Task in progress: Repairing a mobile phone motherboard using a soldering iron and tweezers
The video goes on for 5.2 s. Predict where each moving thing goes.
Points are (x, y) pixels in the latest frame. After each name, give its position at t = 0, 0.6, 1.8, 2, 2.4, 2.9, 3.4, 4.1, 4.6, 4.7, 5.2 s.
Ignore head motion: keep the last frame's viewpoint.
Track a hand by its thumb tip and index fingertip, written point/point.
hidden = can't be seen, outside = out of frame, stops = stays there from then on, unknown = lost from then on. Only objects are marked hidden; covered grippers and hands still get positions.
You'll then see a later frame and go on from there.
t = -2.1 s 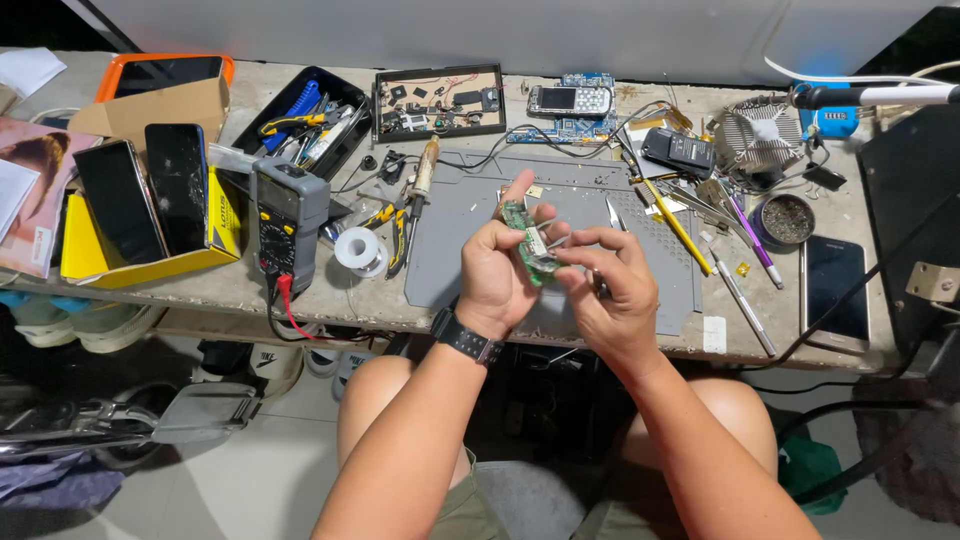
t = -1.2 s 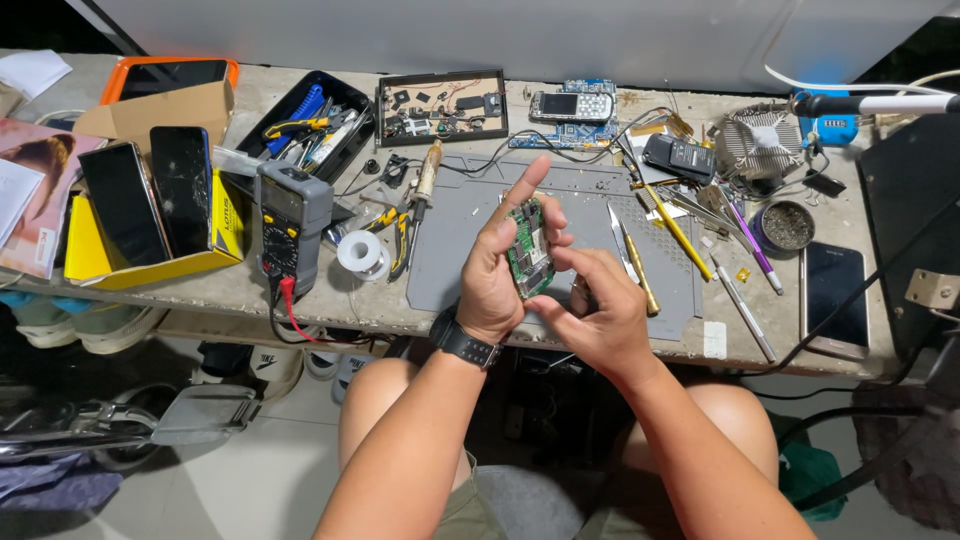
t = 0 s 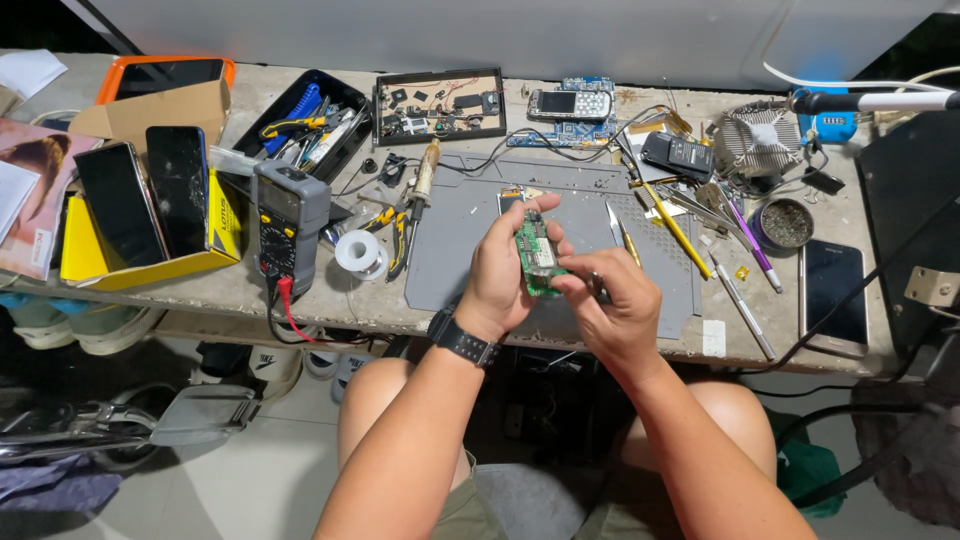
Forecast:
green phone motherboard: (537, 255) (542, 260) (536, 257) (533, 262) (529, 277) (537, 281) (529, 279) stops
metal tweezers: (588, 278) (582, 273) (581, 251) (575, 251) (559, 266) (655, 235) (666, 251) stops
white-handled soldering iron: (878, 100) (878, 100) (878, 100) (878, 100) (878, 100) (878, 100) (885, 98) (859, 298) (862, 289) (873, 296) (788, 327)
left hand: (519, 206)/(553, 198) (524, 212)/(560, 214) (544, 231)/(530, 211) (526, 237)/(523, 229) (540, 291)/(552, 254) (537, 286)/(545, 253) (543, 288)/(549, 259) (532, 298)/(555, 276) (517, 309)/(551, 275) (518, 307)/(549, 273) (533, 313)/(542, 267)
right hand: (559, 271)/(563, 260) (568, 263)/(566, 258) (576, 249)/(571, 242) (573, 249)/(566, 243) (553, 267)/(546, 262) (656, 244)/(663, 228) (823, 105)/(826, 91) (816, 266)/(840, 261) (817, 259)/(840, 255) (826, 262)/(849, 257) (780, 306)/(779, 319)

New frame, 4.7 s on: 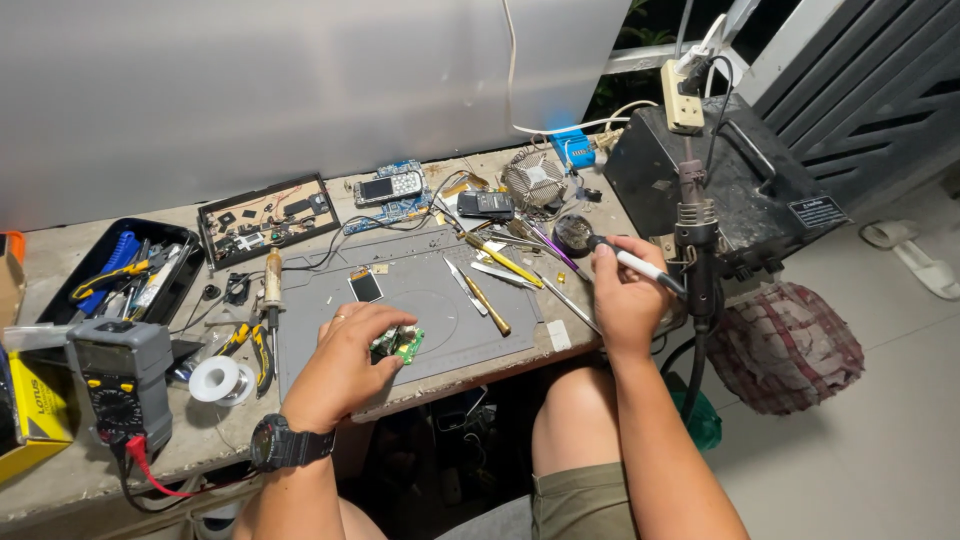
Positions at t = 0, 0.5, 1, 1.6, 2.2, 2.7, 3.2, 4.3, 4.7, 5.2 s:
white-handled soldering iron: (627, 260) (590, 300) (514, 367) (498, 395) (491, 401) (474, 423) (472, 422) (476, 414) stops
left hand: (398, 364)/(414, 325) (410, 364)/(405, 322) (406, 361)/(398, 324) (400, 366)/(395, 329) (400, 364)/(395, 330) (401, 363)/(396, 330) (405, 362)/(396, 330) (395, 363)/(392, 332) (400, 354)/(395, 319) (394, 360)/(397, 321)
right hand: (604, 246)/(616, 238) (590, 287)/(594, 297) (501, 367)/(509, 352) (483, 400)/(483, 381) (476, 408)/(475, 388) (473, 422)/(456, 423) (464, 422)/(455, 419) (460, 424)/(471, 403) (462, 424)/(469, 407) (465, 418)/(473, 399)

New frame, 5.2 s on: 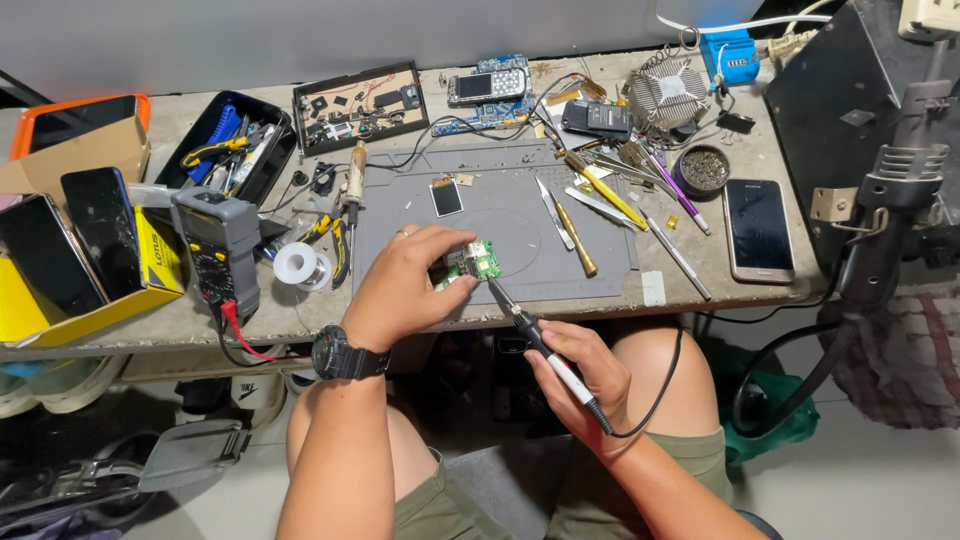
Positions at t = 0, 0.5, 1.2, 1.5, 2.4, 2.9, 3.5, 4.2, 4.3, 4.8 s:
white-handled soldering iron: (549, 354) (548, 355) (549, 357) (548, 357) (567, 349) (565, 347) (565, 346) (586, 308) (588, 304) (596, 295)
left hand: (467, 280)/(476, 240) (475, 273)/(485, 232) (481, 271)/(487, 231) (481, 272)/(487, 233) (472, 270)/(483, 231) (447, 274)/(475, 240) (461, 283)/(466, 245) (460, 288)/(464, 236) stops
right hand: (531, 355)/(543, 338) (528, 356)/(543, 338) (530, 360)/(542, 344) (528, 359)/(541, 343) (548, 349)/(559, 331) (549, 347)/(560, 329) (549, 344)/(559, 327) (569, 302)/(577, 288) (564, 299)/(573, 285) (567, 288)/(575, 277)

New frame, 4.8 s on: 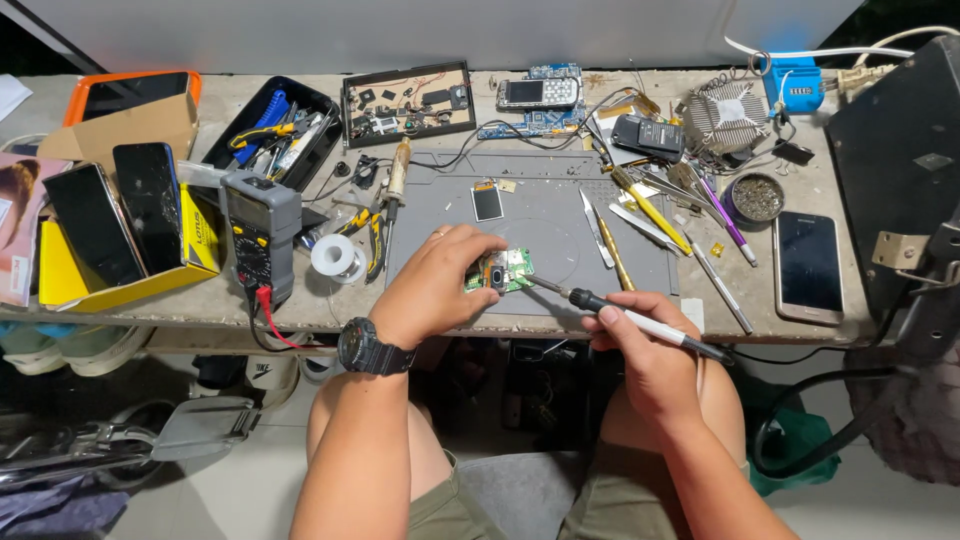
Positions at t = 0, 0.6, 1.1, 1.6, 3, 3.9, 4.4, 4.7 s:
green phone motherboard: (499, 272) (504, 291) (516, 300) stops
white-handled soldering iron: (630, 318) (671, 312) (831, 351) (809, 175) (819, 151) (796, 176) (810, 156) (812, 165)
left hand: (495, 300)/(502, 246) (476, 303)/(511, 270) (527, 258)/(541, 225) (557, 229)/(570, 222) (527, 230)/(534, 226) (525, 227)/(532, 223) (523, 232)/(533, 227) (522, 235)/(533, 229)
right hand: (601, 308)/(609, 297) (674, 297)/(670, 313) (801, 324)/(828, 321) (778, 152)/(793, 131) (798, 131)/(814, 117) (780, 169)/(770, 149) (797, 141)/(814, 134) (801, 134)/(801, 161)

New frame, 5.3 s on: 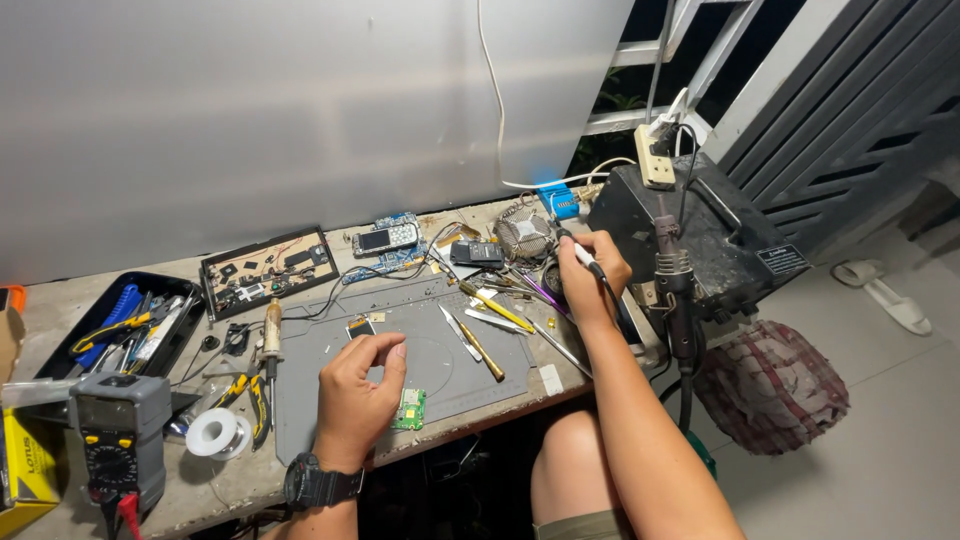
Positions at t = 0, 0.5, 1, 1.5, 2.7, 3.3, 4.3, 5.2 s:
white-handled soldering iron: (579, 252) (570, 255) (578, 258) (600, 274) (562, 257) (566, 254) (564, 257) (611, 305)
right hand: (568, 241)/(573, 247) (559, 248)/(546, 242) (561, 255)/(559, 246) (611, 258)/(608, 277) (543, 244)/(547, 237) (548, 249)/(554, 236) (549, 256)/(545, 241) (596, 290)/(602, 290)

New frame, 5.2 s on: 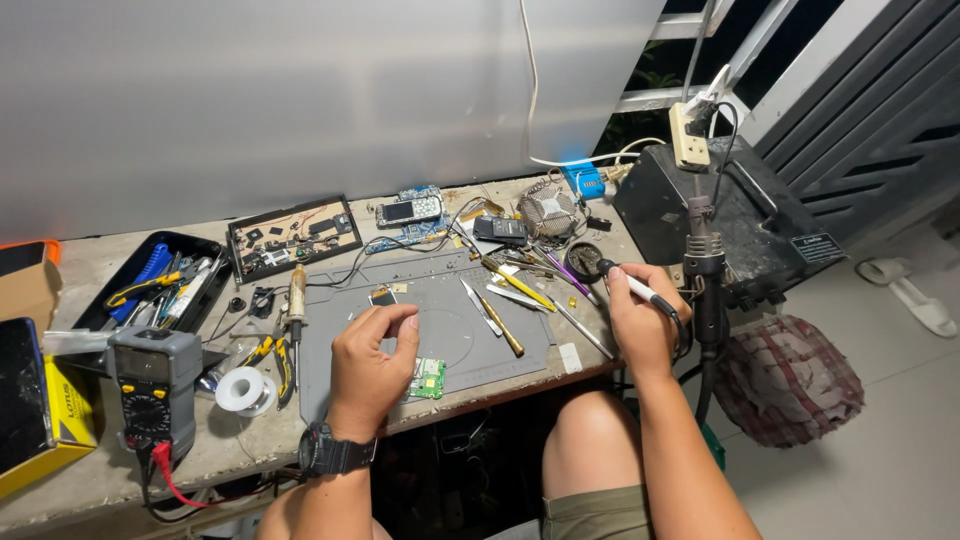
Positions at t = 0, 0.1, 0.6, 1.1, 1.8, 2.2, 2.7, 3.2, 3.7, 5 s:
white-handled soldering iron: (634, 285) (635, 286) (631, 282) (546, 329) (486, 333) (478, 331) (483, 324) (507, 320) (501, 335) (487, 339)
thin solder wire strand: hidden hidden hidden hidden hidden hidden hidden (338, 342) (373, 332) (372, 355)
left hand: (411, 316)/(418, 312) (411, 315)/(417, 311) (405, 316)/(411, 310) (285, 309)/(287, 281) (282, 483)/(290, 480) (324, 482)/(334, 481) (337, 465)/(331, 459) (338, 357)/(345, 357) (362, 349)/(373, 334) (363, 358)/(371, 355)
right hand: (619, 270)/(625, 269) (619, 270)/(625, 269) (614, 268)/(619, 268) (523, 335)/(529, 317) (470, 329)/(472, 329) (463, 330)/(470, 327) (477, 315)/(479, 320) (497, 310)/(501, 320) (482, 332)/(486, 322) (469, 337)/(474, 325)

